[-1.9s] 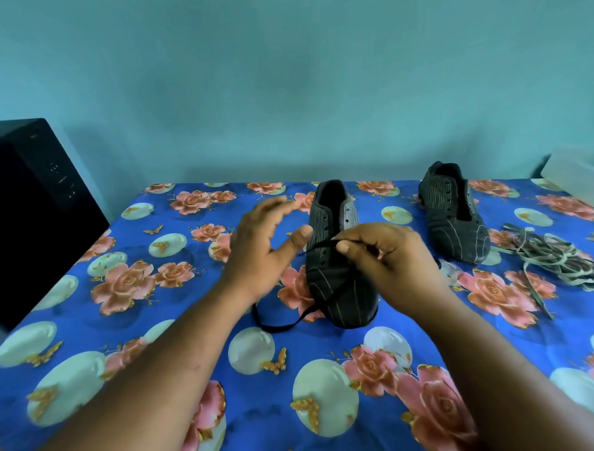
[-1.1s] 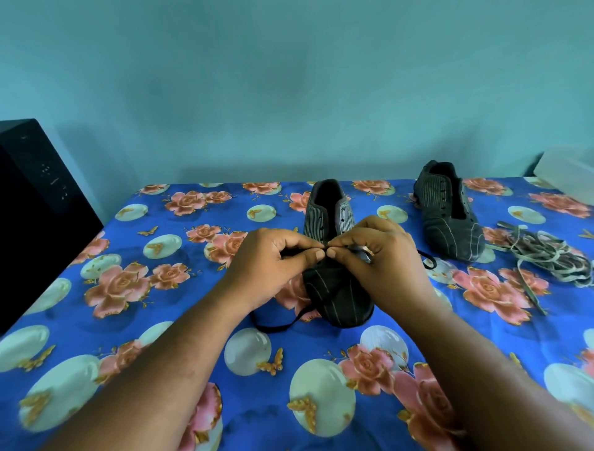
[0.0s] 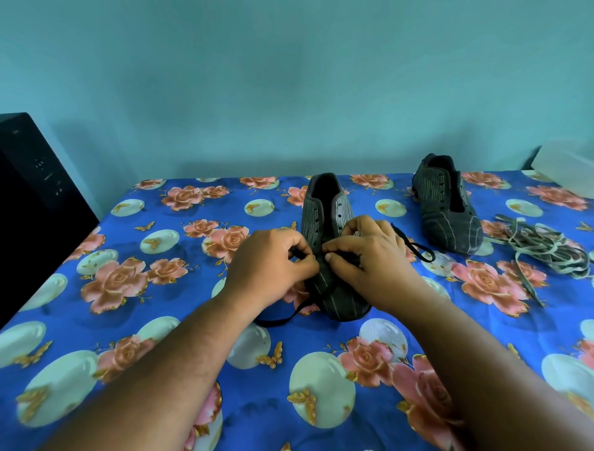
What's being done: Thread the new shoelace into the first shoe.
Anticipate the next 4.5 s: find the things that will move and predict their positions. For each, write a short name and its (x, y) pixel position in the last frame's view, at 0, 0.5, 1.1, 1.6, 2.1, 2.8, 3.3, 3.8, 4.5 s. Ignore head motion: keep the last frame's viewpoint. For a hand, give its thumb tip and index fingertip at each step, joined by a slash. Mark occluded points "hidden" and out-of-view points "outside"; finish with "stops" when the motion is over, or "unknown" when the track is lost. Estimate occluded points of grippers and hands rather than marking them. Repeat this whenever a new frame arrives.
black shoelace: (312, 299) (310, 301) (316, 296) (342, 246) (358, 229) (349, 245) (368, 231) (351, 246) (344, 248)
left hand: (314, 255)/(308, 261) (312, 256)/(310, 260) (322, 256)/(313, 254) (323, 257)/(309, 258) (324, 258)/(311, 258) (325, 256)/(312, 260) (339, 268)/(309, 260) (334, 257)/(319, 246) (316, 254)/(317, 257)
right hand: (325, 253)/(319, 245) (325, 254)/(317, 250) (332, 240)/(332, 245) (377, 214)/(378, 197) (395, 202)/(393, 206) (360, 229)/(359, 233) (414, 196)/(415, 200) (371, 221)/(375, 223) (353, 244)/(349, 235)

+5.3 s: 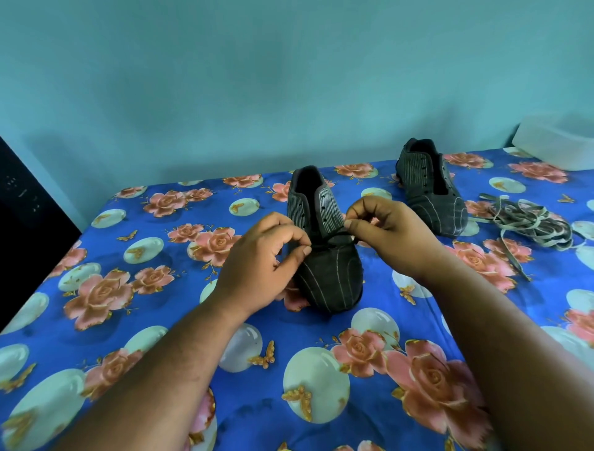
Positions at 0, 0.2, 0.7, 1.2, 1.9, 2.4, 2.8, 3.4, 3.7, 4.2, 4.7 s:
black shoelace: (334, 234) (332, 231) (333, 225) (330, 228) (314, 208) (303, 132) outside (397, 11) (386, 24) (299, 265) (205, 266)
dark striped shoe: (323, 242) (324, 242) (323, 242) (322, 244) (322, 244) (323, 254) (323, 254) (323, 254) (323, 254) (323, 254) (318, 245)
left hand: (306, 247)/(306, 246) (303, 247)/(304, 245) (314, 259)/(302, 259) (324, 268)/(311, 256) (269, 173)/(273, 196) (205, 61)/(227, 68) outside unknown
right hand: (346, 222)/(348, 228) (349, 211)/(353, 218) (358, 200)/(361, 208) (357, 194)/(357, 203) (329, 250)/(342, 243) (351, 192)/(351, 190) (389, 28)/(376, 19) unknown

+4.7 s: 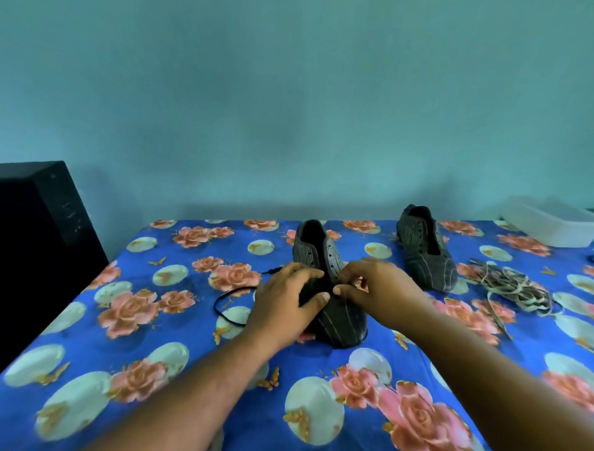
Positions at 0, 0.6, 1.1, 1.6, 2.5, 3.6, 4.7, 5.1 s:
black shoelace: (227, 294) (319, 276) (330, 282) (314, 286) (328, 283) (339, 271) (330, 284) (329, 282)
dark striped shoe: (327, 285) (319, 272) (324, 283) (320, 280) (323, 280) (327, 280) stops
left hand: (327, 291)/(322, 272) (318, 285)/(311, 260) (325, 295)/(315, 272) (309, 281)/(307, 281) (320, 297)/(309, 289) (320, 288)/(320, 283) (322, 281)/(321, 288) (321, 282)/(323, 287)
right hand: (335, 288)/(340, 285) (334, 271)/(341, 279) (343, 269)/(348, 279) (321, 285)/(322, 282) (344, 282)/(343, 282) (356, 261)/(358, 252) (338, 281)/(337, 283) (337, 278)/(331, 280)

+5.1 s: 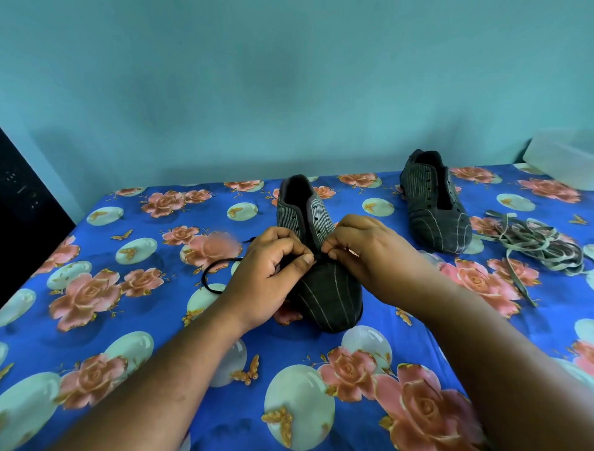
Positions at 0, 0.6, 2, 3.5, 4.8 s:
black shoelace: (320, 255) (320, 256) (328, 240) (320, 254) (318, 258)
right hand: (331, 250)/(323, 251) (329, 249)/(324, 251) (339, 224)/(336, 233) (325, 256)/(318, 245) (323, 257)/(324, 262)

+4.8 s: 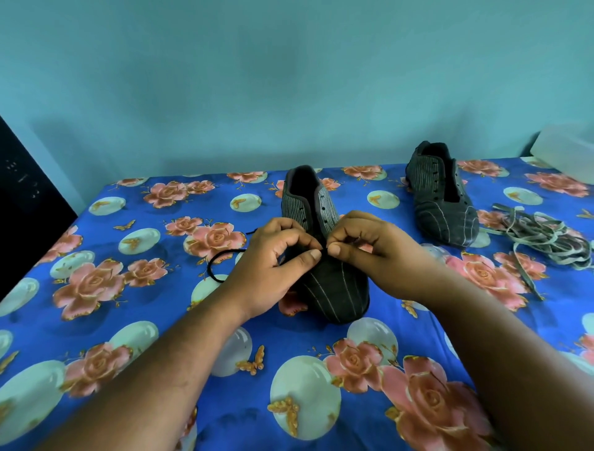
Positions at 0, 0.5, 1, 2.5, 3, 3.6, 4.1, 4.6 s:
black shoelace: (325, 249) (327, 246) (341, 230) (338, 234) (374, 174) outside (447, 4) (313, 331)
left hand: (317, 252)/(322, 250) (313, 253)/(316, 251) (315, 251)/(318, 253) (275, 219)/(269, 228) (220, 17)/(247, 16) unknown
right hand: (330, 248)/(331, 254) (336, 246)/(327, 221) (364, 207)/(365, 215) (377, 205)/(373, 198) outside unknown

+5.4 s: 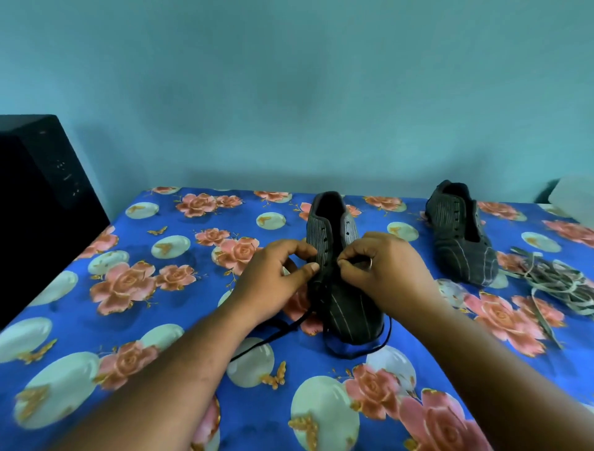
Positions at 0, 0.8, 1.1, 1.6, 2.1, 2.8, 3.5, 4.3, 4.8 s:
black shoelace: (317, 302) (321, 295) (322, 296) (320, 296) (320, 295) (346, 273) (344, 266) (313, 305) (308, 310)
left hand: (314, 265)/(314, 254) (319, 268)/(322, 257) (319, 267)/(322, 256) (319, 267)/(322, 256) (319, 267)/(322, 257) (316, 263)/(318, 264) (297, 251)/(302, 256) (321, 266)/(315, 263) (237, 209)/(226, 210)
right hand: (342, 265)/(341, 265) (338, 269)/(339, 269) (336, 269)/(334, 266) (335, 267)/(334, 269) (334, 267)/(333, 268) (376, 292)/(389, 295) (381, 236)/(389, 232) (357, 277)/(355, 249) (361, 271)/(355, 247)

